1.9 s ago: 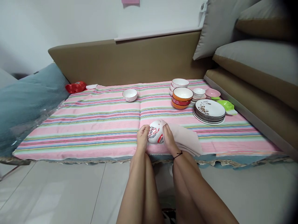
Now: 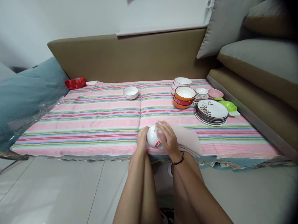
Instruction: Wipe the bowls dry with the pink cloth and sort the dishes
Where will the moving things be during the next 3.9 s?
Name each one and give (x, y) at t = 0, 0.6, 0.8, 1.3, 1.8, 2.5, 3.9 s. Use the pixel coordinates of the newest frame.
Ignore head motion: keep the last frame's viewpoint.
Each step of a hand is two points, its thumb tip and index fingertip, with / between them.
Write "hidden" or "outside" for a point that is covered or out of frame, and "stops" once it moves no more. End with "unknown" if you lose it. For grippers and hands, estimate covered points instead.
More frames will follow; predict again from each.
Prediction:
white bowl with red pattern: (155, 136) (158, 137) (159, 135) (158, 137) (164, 132) (159, 131) (157, 133)
left hand: (150, 126)/(150, 132) (157, 131)/(157, 134) (157, 130)/(157, 135) (156, 130)/(157, 132) (161, 132)/(161, 133) (157, 130)/(157, 130) (158, 129)/(154, 136)
right hand: (161, 134)/(157, 125) (163, 133)/(158, 127) (167, 129)/(163, 121) (159, 133)/(154, 128) (169, 125)/(170, 119) (166, 130)/(161, 124) (160, 131)/(157, 123)

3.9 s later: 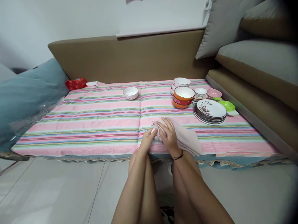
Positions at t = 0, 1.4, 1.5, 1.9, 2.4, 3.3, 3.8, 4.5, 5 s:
white bowl with red pattern: (156, 133) (155, 135) (155, 134) (159, 133) (159, 132) (159, 133) (157, 133) (151, 128) (148, 129)
pink cloth: (181, 136) (179, 136) (179, 135) (182, 137) (182, 137) (182, 136) (181, 136) (176, 134) (173, 133)
left hand: (157, 128)/(153, 135) (148, 126)/(150, 132) (148, 125)/(150, 127) (157, 129)/(155, 136) (157, 126)/(152, 135) (160, 128)/(155, 135) (157, 130)/(157, 129) (146, 126)/(150, 121) (138, 124)/(150, 120)
right hand: (160, 130)/(157, 123) (158, 130)/(157, 122) (165, 124)/(162, 119) (162, 129)/(161, 121) (159, 130)/(159, 121) (162, 127)/(158, 120) (158, 130)/(157, 122) (154, 131)/(151, 122) (152, 135)/(149, 126)

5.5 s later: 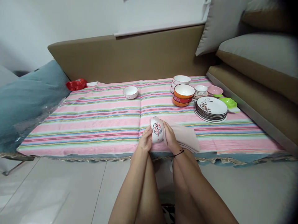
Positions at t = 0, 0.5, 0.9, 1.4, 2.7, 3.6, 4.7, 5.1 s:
white bowl with red pattern: (157, 130) (153, 130) (149, 129) (148, 132) (155, 129) hidden (145, 130) (153, 131)
pink cloth: (181, 135) (181, 135) (179, 135) (175, 135) (180, 137) (175, 135) (172, 135) (174, 136)
left hand: (153, 128)/(154, 124) (147, 124)/(150, 124) (141, 124)/(144, 130) (139, 126)/(143, 130) (149, 126)/(149, 137) unknown
right hand: (165, 122)/(158, 119) (163, 126)/(161, 122) (157, 128)/(158, 121) (152, 131)/(153, 122) (164, 127)/(160, 128) (158, 129)/(158, 122) (153, 133)/(150, 123) (161, 127)/(162, 118)

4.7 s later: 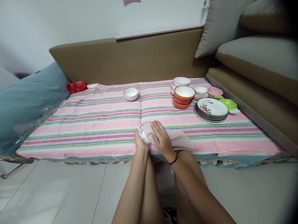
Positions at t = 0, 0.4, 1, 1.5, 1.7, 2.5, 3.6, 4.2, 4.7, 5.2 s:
white bowl with red pattern: (145, 132) (153, 132) (149, 131) (147, 132) (147, 131) (152, 130) hidden (154, 130) (158, 132) (152, 131)
pink cloth: (172, 137) (175, 137) (176, 138) (175, 138) (177, 138) (179, 139) stops
left hand: (138, 128)/(142, 125) (146, 125)/(149, 130) (140, 127)/(145, 125) (138, 129)/(143, 125) (138, 128)/(143, 124) (142, 125)/(147, 128) unknown
right hand: (154, 135)/(150, 125) (162, 128)/(162, 120) (160, 131)/(157, 125) (156, 133)/(152, 133) (157, 132)/(155, 131) (160, 130)/(161, 131) (160, 130)/(160, 130) (160, 129)/(163, 134) (167, 125)/(171, 134) (165, 127)/(168, 135)

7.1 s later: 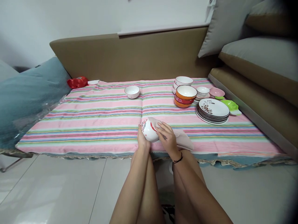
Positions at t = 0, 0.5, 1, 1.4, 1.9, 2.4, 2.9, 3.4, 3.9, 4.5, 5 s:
white bowl with red pattern: (150, 129) (151, 131) (154, 130) (156, 130) (156, 132) (159, 122) (163, 99) (154, 106) (147, 105) (147, 106) (150, 111)
pink cloth: (176, 135) (172, 134) (170, 136) (167, 135) (170, 139) (173, 136) (166, 120) (161, 116) (157, 113) (155, 111) (159, 116)
left hand: (140, 124)/(147, 122) (145, 123)/(148, 124) (149, 122)/(152, 125) (150, 122)/(153, 126) (150, 126)/(150, 135) (168, 130)/(160, 135) (150, 94)/(155, 94) (144, 103)/(147, 102) (142, 103)/(141, 100) (141, 103)/(142, 101) (147, 105)/(150, 103)
right hand: (157, 132)/(154, 128) (155, 124)/(150, 121) (161, 125)/(160, 118) (168, 130)/(166, 125) (162, 121)/(158, 119) (170, 112)/(161, 120) (177, 94)/(166, 94) (162, 106)/(157, 102) (149, 122)/(144, 114) (153, 114)/(147, 115) (152, 119)/(147, 116)

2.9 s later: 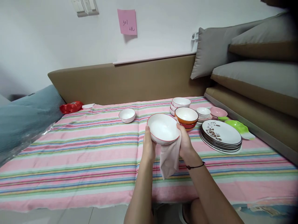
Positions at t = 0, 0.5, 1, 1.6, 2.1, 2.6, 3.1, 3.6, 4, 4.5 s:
white bowl with red pattern: (163, 129) (153, 136) (144, 136) (145, 137) (149, 143) (148, 141) (149, 144) (157, 157) (158, 155) (158, 160)
pink cloth: (169, 156) (163, 152) (157, 145) (155, 145) (160, 149) (156, 150) (161, 153) (163, 158) (164, 157) (160, 160)
left hand: (147, 125)/(154, 122) (140, 135)/(145, 131) (139, 135)/(138, 129) (137, 134)/(139, 130) (144, 136)/(148, 132) (137, 134)/(142, 135) (139, 134)/(144, 136) (152, 139)/(157, 144) (150, 139)/(155, 143) (154, 142)/(160, 144)
right hand: (179, 122)/(167, 121) (162, 138)/(156, 132) (149, 157)/(142, 148) (153, 149)/(145, 150) (152, 153)/(145, 149) (160, 141)/(156, 139) (169, 135)/(166, 135) (167, 134)/(164, 134) (167, 134)/(166, 134) (157, 142)/(152, 139)

